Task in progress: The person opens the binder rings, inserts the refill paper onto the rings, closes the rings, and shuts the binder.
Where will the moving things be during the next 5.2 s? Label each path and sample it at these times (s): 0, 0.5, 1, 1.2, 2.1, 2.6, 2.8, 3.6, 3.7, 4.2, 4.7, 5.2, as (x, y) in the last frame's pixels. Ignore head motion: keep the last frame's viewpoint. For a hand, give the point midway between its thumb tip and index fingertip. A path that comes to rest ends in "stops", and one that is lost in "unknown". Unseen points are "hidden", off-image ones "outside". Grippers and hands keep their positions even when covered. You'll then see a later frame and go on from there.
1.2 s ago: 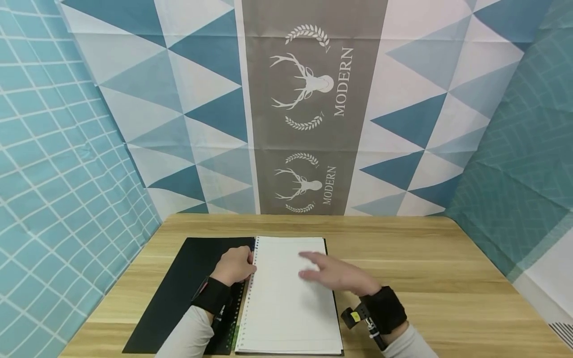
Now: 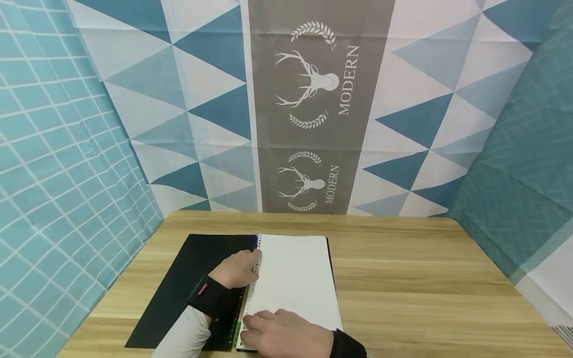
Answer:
black ring binder: (192, 276) (192, 276) (192, 276) (192, 276) (192, 276) (209, 272) (217, 271) (242, 266) stops
white punched refill paper: (292, 287) (291, 288) (291, 287) (292, 287) (295, 290) (304, 286) (311, 283) (326, 268) (326, 268) (323, 263) (325, 266) (326, 267)
left hand: (255, 267) (255, 268) (257, 271) (256, 273) (264, 293) (274, 293) (281, 301) (295, 302) (293, 303) (285, 305) (281, 311) (283, 312)
right hand: (241, 357) outside (256, 347) (262, 342) (323, 261) (329, 260) (331, 253) (342, 250) (342, 247) stops

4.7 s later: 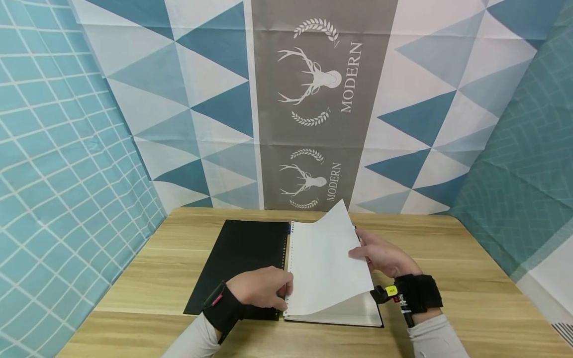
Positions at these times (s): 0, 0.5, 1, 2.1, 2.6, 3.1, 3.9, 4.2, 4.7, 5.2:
left hand: (283, 307) (285, 307) (283, 308) (293, 298) (292, 294) (290, 293) (290, 293) (291, 293) (287, 289) (280, 292)
right hand: (345, 243) (346, 242) (345, 243) (354, 257) (356, 266) (358, 264) (291, 300) (296, 298) (296, 296) (288, 306)

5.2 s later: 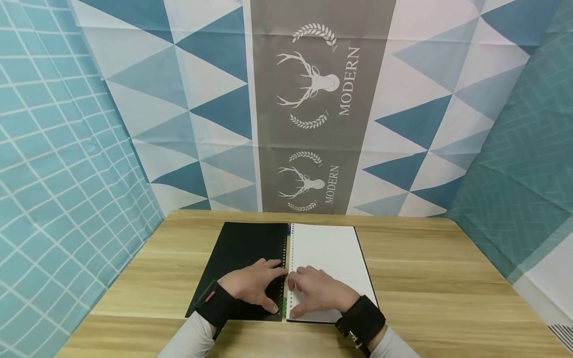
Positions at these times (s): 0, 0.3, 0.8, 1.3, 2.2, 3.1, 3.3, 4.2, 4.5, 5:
left hand: (279, 295) (280, 294) (280, 294) (281, 288) (281, 287) (281, 293) (281, 295) (282, 296) (281, 297) (284, 270)
right hand: (286, 309) (285, 313) (283, 313) (286, 306) (289, 298) (288, 307) (288, 310) (287, 310) (287, 310) (288, 271)

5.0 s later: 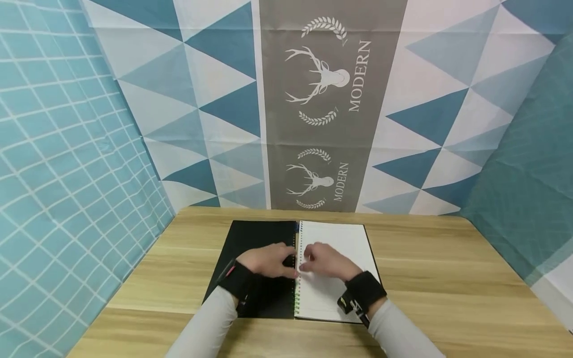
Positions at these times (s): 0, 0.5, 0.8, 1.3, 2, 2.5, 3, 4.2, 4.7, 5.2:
left hand: (293, 267) (292, 237) (294, 239) (295, 238) (296, 238) (297, 235) (301, 234) (296, 224) stops
right hand: (297, 269) (296, 243) (297, 245) (298, 245) (294, 243) (297, 245) stops

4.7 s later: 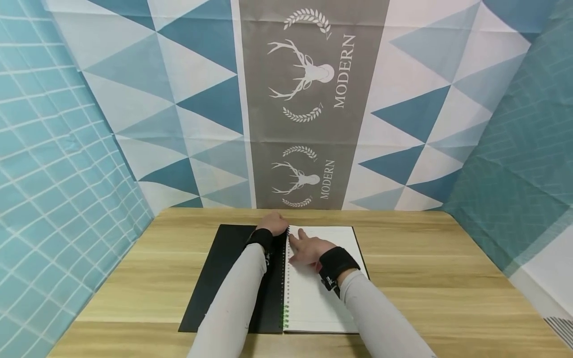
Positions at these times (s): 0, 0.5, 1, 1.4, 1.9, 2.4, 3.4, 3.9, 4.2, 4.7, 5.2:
black ring binder: (240, 272) (241, 273) (246, 276) (246, 276) (250, 275) (252, 267) (245, 267) (254, 255) (259, 254) (269, 251) (282, 252)
left hand: (277, 226) (279, 227) (275, 251) (245, 259) (237, 254) (216, 241) (217, 238) (225, 218) (239, 214) (261, 223) (282, 236)
right hand: (283, 249) (284, 249) (279, 278) (275, 321) (276, 325) (280, 314) (343, 269) (341, 268) (332, 254) (309, 225) (279, 242)

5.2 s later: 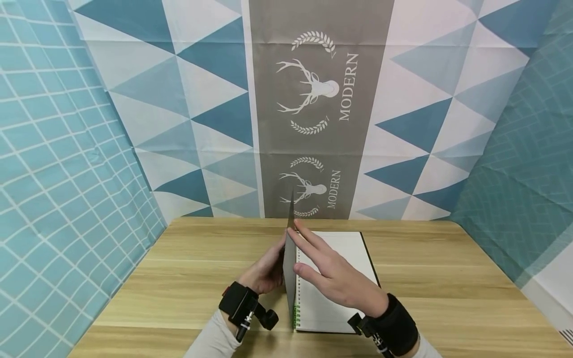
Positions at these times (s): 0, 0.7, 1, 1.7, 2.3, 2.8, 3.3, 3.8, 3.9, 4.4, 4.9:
black ring binder: (290, 259) (304, 251) (316, 254) (330, 261) (325, 265) (321, 267) (315, 272) stops
white punched refill paper: (337, 279) (337, 279) (337, 279) (337, 279) (347, 315) (340, 318) hidden hidden hidden hidden hidden
left hand: (290, 244) (288, 246) (288, 247) (286, 245) (279, 241) (277, 241) (282, 251) (287, 265) (288, 267) (287, 275) (292, 284)
right hand: (288, 249) (309, 237) (327, 229) (349, 234) (350, 245) (346, 258) (340, 268) (337, 276) (337, 278) (335, 280) (317, 296)

